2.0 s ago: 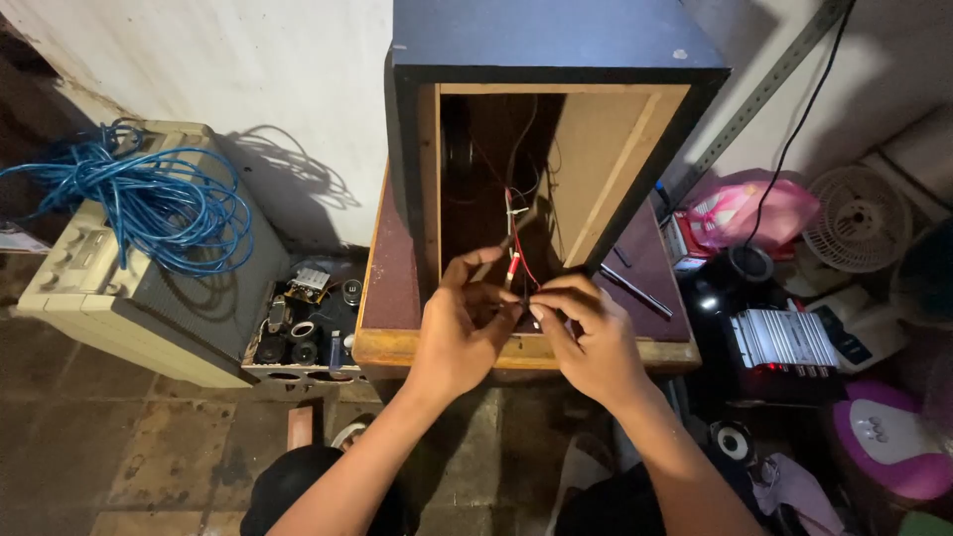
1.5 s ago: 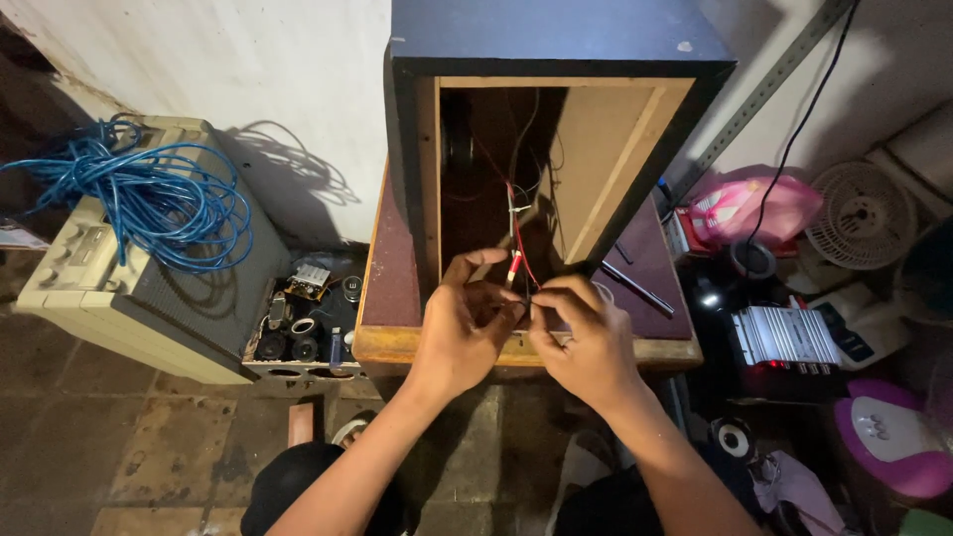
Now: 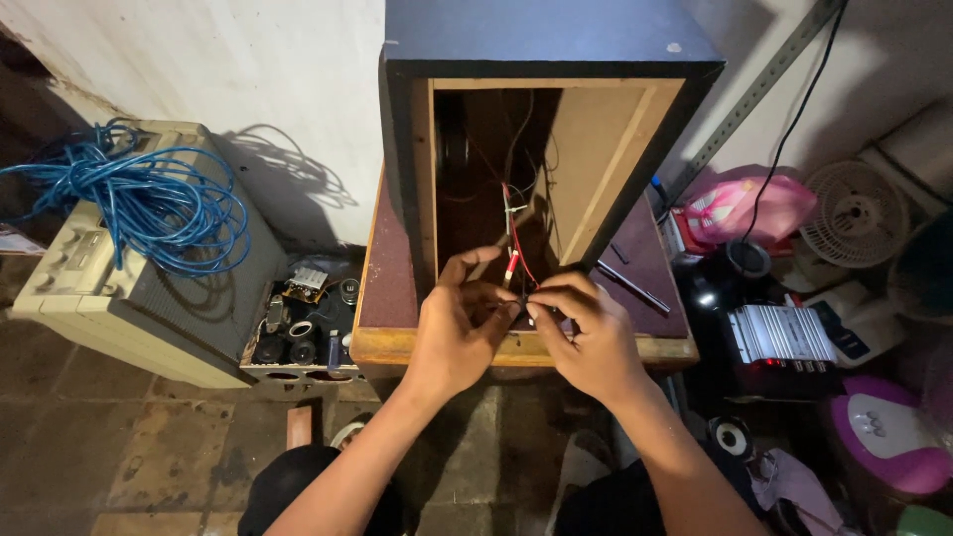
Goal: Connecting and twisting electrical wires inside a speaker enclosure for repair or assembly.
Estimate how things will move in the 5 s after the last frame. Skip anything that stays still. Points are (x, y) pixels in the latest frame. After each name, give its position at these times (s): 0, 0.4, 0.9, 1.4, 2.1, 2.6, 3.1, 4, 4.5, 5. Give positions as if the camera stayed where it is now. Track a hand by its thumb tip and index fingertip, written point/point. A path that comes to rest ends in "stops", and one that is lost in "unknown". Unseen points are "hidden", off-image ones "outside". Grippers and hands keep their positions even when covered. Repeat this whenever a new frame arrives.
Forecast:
red, black and white speaker wire bundle: (517, 258) (514, 257) (512, 257) (512, 259) (515, 256) (519, 258) (520, 255) (512, 229) stops
left hand: (511, 308)/(498, 250) (512, 307)/(496, 250) (506, 305)/(488, 252) (509, 310)/(490, 257) (513, 315)/(500, 260) (526, 309)/(512, 265) (525, 306)/(512, 258) (532, 275)/(550, 253) (548, 288)/(560, 280) (550, 293)/(556, 290)
right hand: (531, 304)/(530, 306) (531, 302)/(526, 303) (527, 312)/(524, 299) (553, 310)/(538, 301) (542, 318)/(545, 315) (553, 303)/(557, 301) (557, 303)/(558, 305) (567, 293)/(565, 287) (565, 293)/(561, 285) (552, 301)/(550, 290)

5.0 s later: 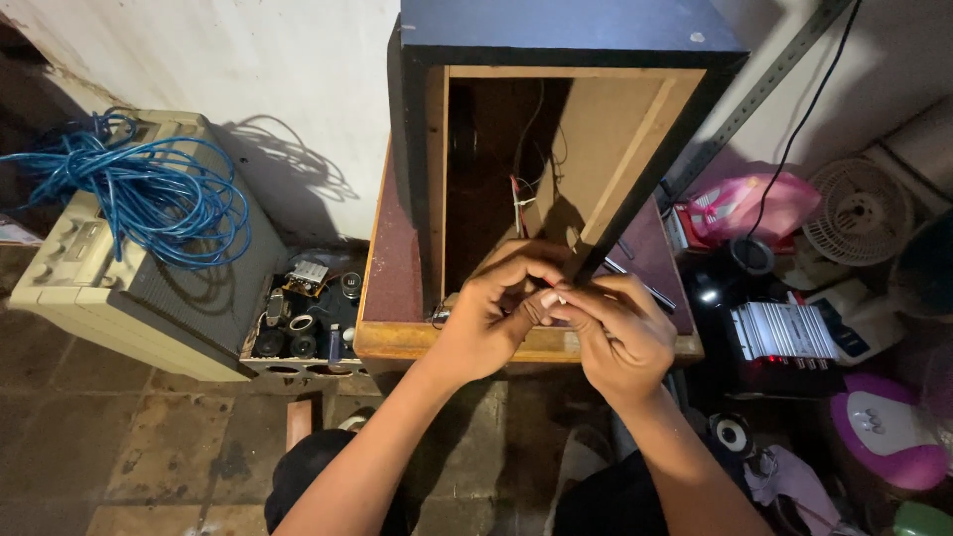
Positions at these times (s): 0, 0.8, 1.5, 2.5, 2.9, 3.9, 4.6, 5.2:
red, black and white speaker wire bundle: (521, 225) (532, 243) (524, 245) (522, 250) (520, 248) (511, 248) (519, 248) (519, 248)
left hand: (560, 289)/(566, 285) (546, 278)/(553, 278) (532, 280)/(539, 277) (526, 280)/(538, 288) (525, 275)/(540, 285) (525, 280)/(526, 280) (533, 288)/(541, 291) (533, 287)/(539, 297)
right hand: (561, 296)/(560, 285) (603, 286)/(595, 275) (566, 317)/(566, 302) (555, 299)/(554, 294) (555, 295)/(555, 291) (537, 301)/(544, 291) (556, 291)/(554, 290) (557, 298)/(559, 281)

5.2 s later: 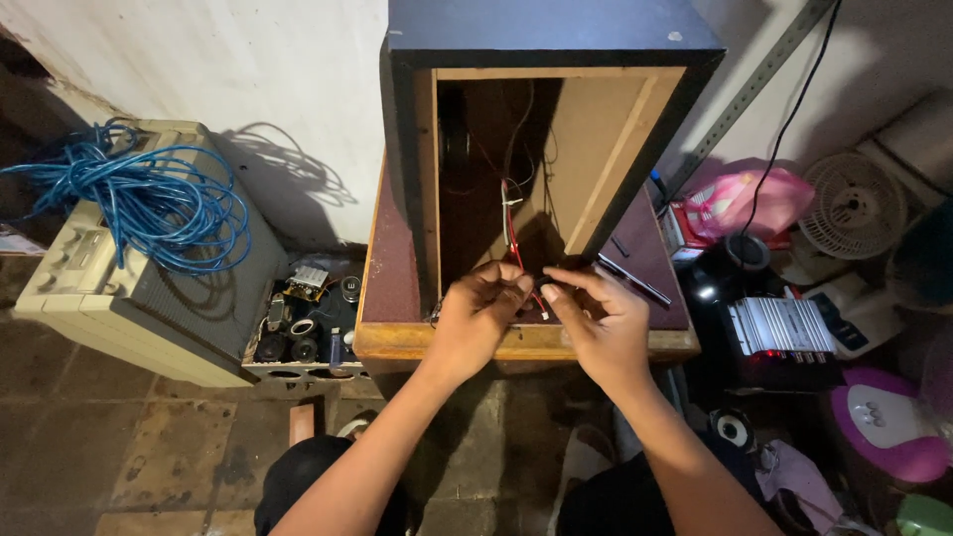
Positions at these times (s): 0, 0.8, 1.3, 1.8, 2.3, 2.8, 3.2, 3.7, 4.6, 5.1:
small black insulation sleeve: hidden hidden hidden hidden hidden hidden (555, 301) (572, 276) (614, 249) (613, 246)
left hand: (527, 284)/(534, 293) (520, 286)/(533, 292) (520, 285)/(531, 289) (521, 288)/(533, 286) (521, 288)/(532, 286) (525, 287)/(531, 288) (522, 277)/(529, 281) (530, 283)/(536, 270) (539, 299)/(525, 281) (523, 304)/(520, 297)
right hand: (551, 293)/(552, 277) (546, 290)/(544, 284) (541, 296)/(534, 297) (541, 302)/(531, 302) (543, 307)/(530, 308) (545, 306)/(532, 313) (556, 318)/(553, 315) (579, 293)/(585, 267) (614, 256)/(628, 236) (609, 256)/(630, 234)

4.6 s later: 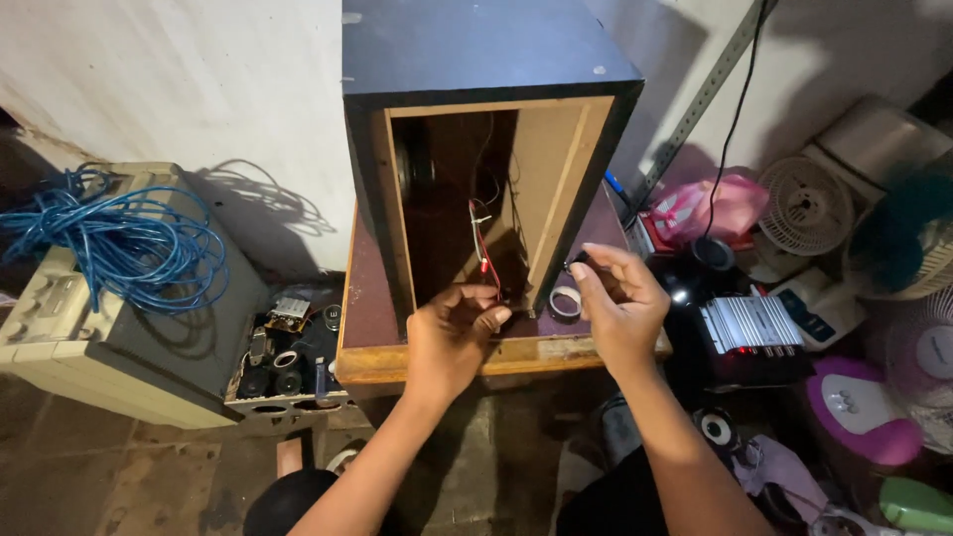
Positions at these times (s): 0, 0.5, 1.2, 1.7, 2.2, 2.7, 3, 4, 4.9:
red, black and white speaker wire bundle: (484, 262) (483, 266) (486, 268) (491, 267) (492, 267) (498, 270) (501, 272) (485, 239) (473, 229)
left hand: (510, 313)/(496, 297) (494, 319)/(492, 313) (490, 319)/(493, 306) (487, 306)/(494, 293) (492, 299)/(496, 283) (505, 296)/(506, 288) (506, 303)/(504, 291) (489, 249)/(492, 235) (475, 249)/(484, 229)
right hand: (576, 267)/(588, 248) (572, 267)/(589, 246) (566, 268)/(597, 227) (549, 323)/(558, 319) (493, 348)/(496, 360) (510, 355)/(509, 361) (511, 351)/(507, 362) (497, 350)/(492, 359) (481, 243)/(477, 231)

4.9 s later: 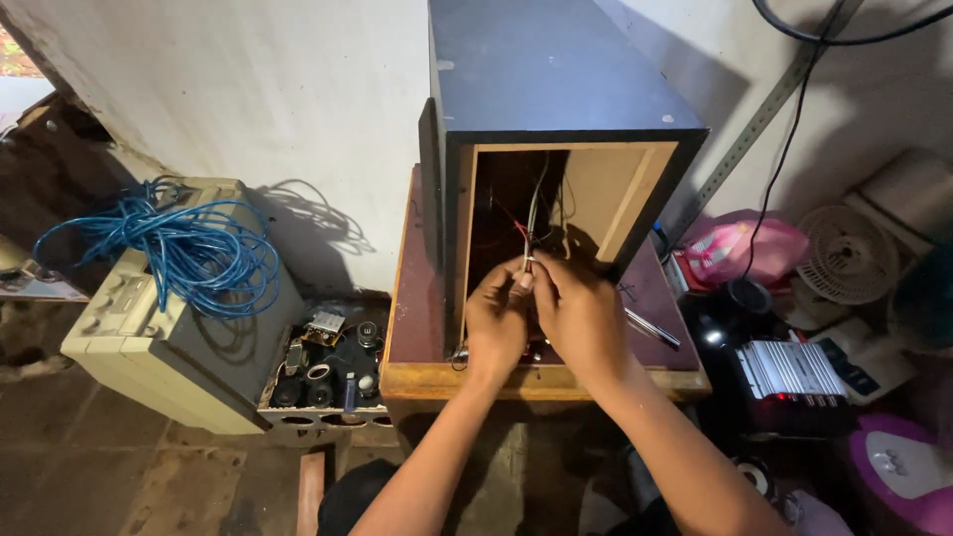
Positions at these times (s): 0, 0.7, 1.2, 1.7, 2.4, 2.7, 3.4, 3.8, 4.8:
slim silver and black cutter: (651, 328) (651, 328) (651, 328) (651, 328) (651, 328) (651, 328) (651, 328) (645, 319) (630, 300)
right hand: (534, 269)/(531, 258) (532, 267)/(538, 268) (548, 266)/(536, 257) (542, 268)/(541, 267) (546, 265)/(543, 264) (548, 264)/(544, 261) (542, 266)/(538, 263) (599, 277)/(599, 277) (632, 305)/(639, 294)

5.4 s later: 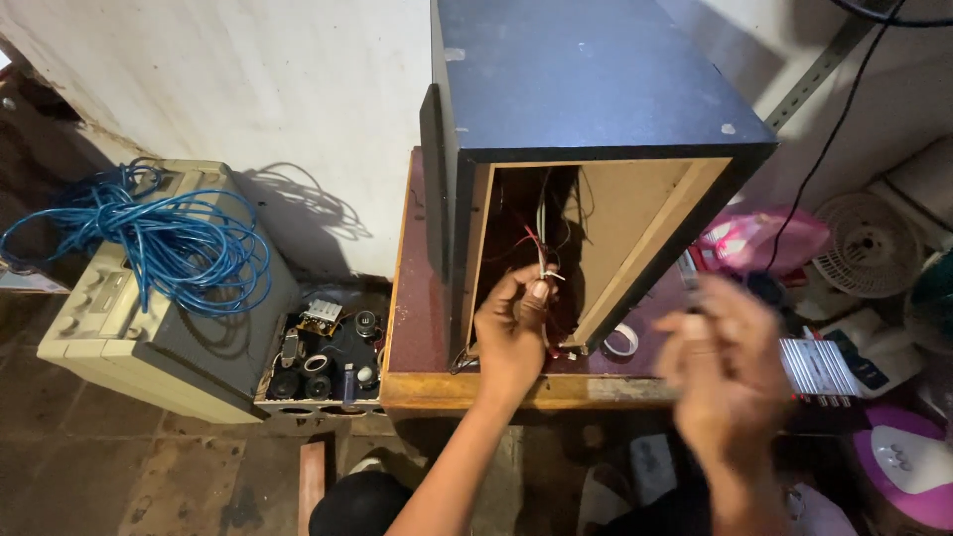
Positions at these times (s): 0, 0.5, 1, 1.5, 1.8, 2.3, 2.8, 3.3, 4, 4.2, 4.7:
slim silver and black cutter: (691, 286) (594, 282) (594, 283) (595, 284) (594, 284) (597, 285) (570, 282) (567, 281) (548, 280) stops
left hand: (541, 289)/(550, 267) (543, 283)/(551, 263) (542, 281)/(552, 263) (542, 281)/(549, 264) (541, 281)/(550, 264) (541, 283)/(551, 268) (537, 283)/(549, 268) (533, 283)/(548, 270) (526, 283)/(537, 270) stops
right hand: (690, 323)/(705, 286) (561, 291)/(558, 276) (564, 292)/(559, 278) (561, 288)/(558, 275) (562, 288)/(559, 277) (561, 286)/(560, 277) (549, 280)/(554, 279) (562, 286)/(560, 288) (561, 285)/(552, 279) (547, 282)/(540, 272) (550, 282)/(540, 269)

